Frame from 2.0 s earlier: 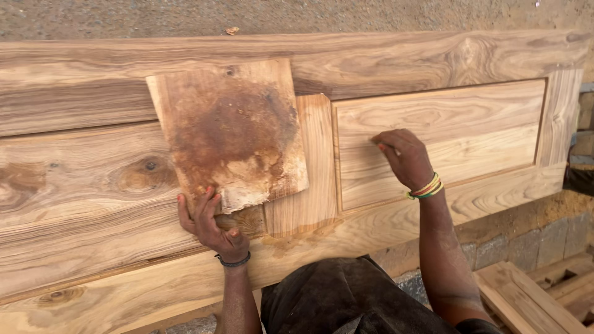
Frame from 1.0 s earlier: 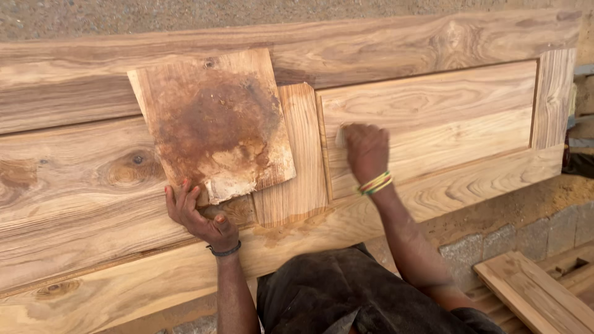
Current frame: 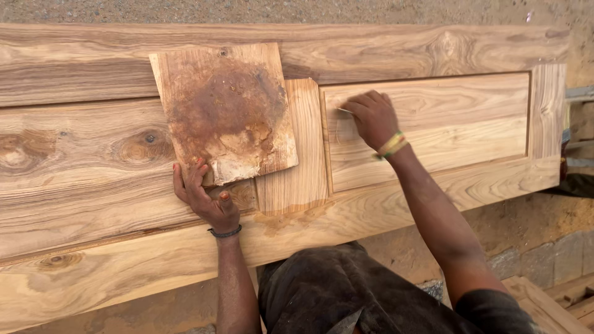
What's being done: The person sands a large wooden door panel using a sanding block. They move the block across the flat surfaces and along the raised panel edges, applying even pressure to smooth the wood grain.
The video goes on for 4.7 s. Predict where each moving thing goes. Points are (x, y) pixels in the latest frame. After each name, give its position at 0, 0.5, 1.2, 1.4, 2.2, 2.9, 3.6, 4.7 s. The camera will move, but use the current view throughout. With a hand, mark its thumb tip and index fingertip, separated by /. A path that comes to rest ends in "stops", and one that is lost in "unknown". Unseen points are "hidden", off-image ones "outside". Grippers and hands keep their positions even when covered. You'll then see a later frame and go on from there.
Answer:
stained square wooden board with putty: (226, 113) (223, 116) (220, 112) (221, 113) (224, 109) (221, 105) (223, 104) (228, 98)
small flat putty scraper: (345, 110) (346, 161) (347, 153) (351, 159) (370, 142) (360, 179) (368, 186) (408, 152)
right hand: (352, 111)/(345, 108) (356, 158)/(346, 160) (352, 155)/(347, 152) (360, 162)/(354, 157) (372, 149)/(372, 142) (362, 182)/(357, 175) (376, 181)/(365, 177) (414, 154)/(409, 151)

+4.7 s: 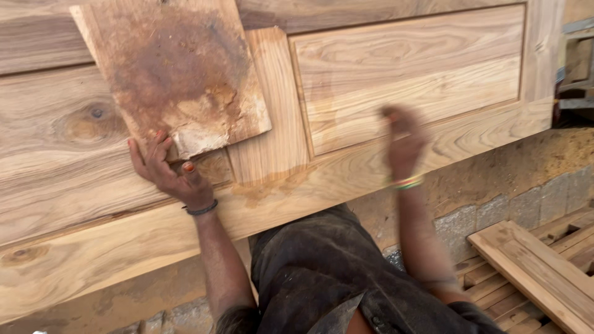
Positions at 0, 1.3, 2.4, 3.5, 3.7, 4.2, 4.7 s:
stained square wooden board with putty: (173, 71) (224, 113) (242, 110) (256, 101) (256, 99) (254, 92) (254, 93)
small flat putty scraper: (385, 113) (415, 78) (368, 80) (398, 104) (402, 96) (406, 59) (353, 89)
left hand: (185, 165)/(169, 142) (178, 151)/(165, 146) (187, 145)/(174, 134) (209, 130)/(192, 119) (209, 128)/(190, 118) (203, 117)/(186, 108) (203, 116)/(186, 112)
right hand: (391, 115)/(387, 112) (419, 86)/(419, 74) (368, 82)/(367, 81) (405, 103)/(397, 89) (408, 102)/(401, 89) (411, 63)/(408, 56) (359, 95)/(356, 89)

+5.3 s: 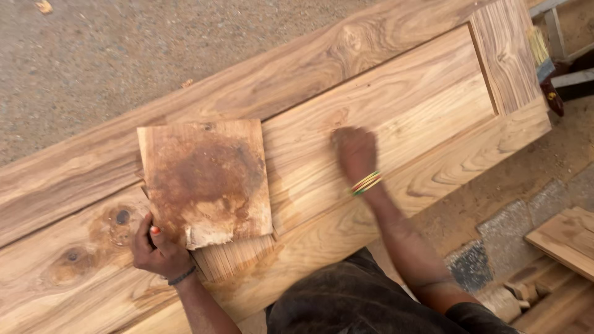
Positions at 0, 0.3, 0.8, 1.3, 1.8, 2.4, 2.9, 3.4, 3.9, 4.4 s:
small flat putty scraper: (335, 135) (317, 162) (364, 80) (329, 157) (343, 122) (360, 129) (362, 127) (351, 89) (372, 60) (329, 97)
right hand: (342, 142)/(336, 134) (328, 164)/(319, 160) (367, 83)/(365, 80) (335, 162)/(329, 155) (351, 122)/(344, 121) (363, 131)/(357, 128) (363, 130)/(359, 122) (359, 95)/(351, 83) (377, 63)/(371, 57) (334, 101)/(331, 98)

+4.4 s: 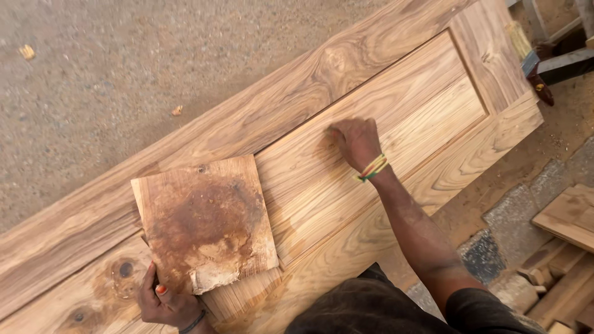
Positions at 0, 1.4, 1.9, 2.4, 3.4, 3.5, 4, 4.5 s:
stained square wooden board with putty: (206, 225) (218, 229) (217, 230) (216, 228) (213, 226) (211, 226) (216, 228) (219, 227)
small flat putty scraper: (330, 129) (425, 148) (376, 150) (390, 131) (364, 144) (363, 159) (379, 176) (371, 148)
left hand: (158, 286)/(151, 266) (184, 289)/(168, 272) (179, 292)/(163, 274) (178, 286)/(164, 268) (175, 290)/(160, 269) (171, 287)/(160, 269) (173, 284)/(162, 265) (177, 289)/(165, 265)
right hand: (336, 134)/(333, 130) (429, 152)/(427, 144) (384, 154)/(381, 140) (392, 135)/(388, 132) (376, 147)/(364, 147) (371, 165)/(365, 161) (384, 182)/(373, 174) (383, 151)/(370, 150)

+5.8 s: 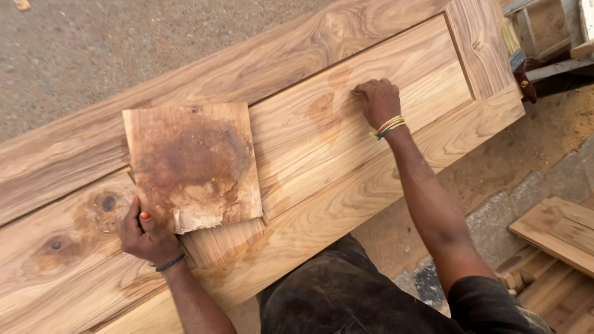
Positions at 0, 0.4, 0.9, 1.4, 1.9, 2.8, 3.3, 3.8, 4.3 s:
stained square wooden board with putty: (193, 167) (197, 171) (191, 160) (193, 171) (192, 168) (252, 200) (269, 215) stops
small flat putty scraper: (355, 92) (350, 170) (212, 221) (167, 233) (224, 217) (287, 199) (352, 156) (451, 128) (466, 113)
left hand: (143, 215)/(136, 199) (150, 205)/(139, 202) (126, 211)/(128, 198) (126, 220)/(132, 210) (135, 216)/(145, 216) (201, 253)/(198, 252) (228, 284)/(205, 299) (381, 164)/(365, 155) (353, 188)/(322, 186)
right hand: (360, 97)/(359, 96) (352, 171)/(348, 166) (225, 216)/(207, 219) (189, 230)/(163, 236) (230, 219)/(223, 218) (290, 201)/(281, 200) (360, 157)/(353, 154) (453, 127)/(450, 122) (466, 112)/(465, 107)

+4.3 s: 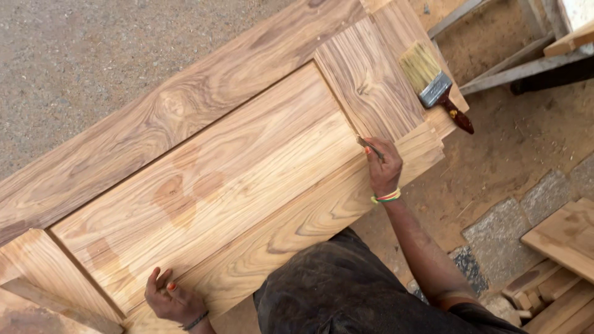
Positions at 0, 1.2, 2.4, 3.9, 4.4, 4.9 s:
small flat putty scraper: (368, 148) (380, 172) (366, 193) (446, 122) (426, 148) (407, 126)
left hand: (170, 281)/(153, 271) (221, 217)/(173, 211) (285, 257)/(268, 225) (280, 200)/(246, 190) (310, 193)/(283, 188) (283, 218)/(260, 206)
right hand: (367, 146)/(368, 138) (380, 170)/(380, 162) (363, 193)/(368, 184) (449, 130)/(449, 119) (428, 159)/(424, 143) (410, 131)/(408, 122)

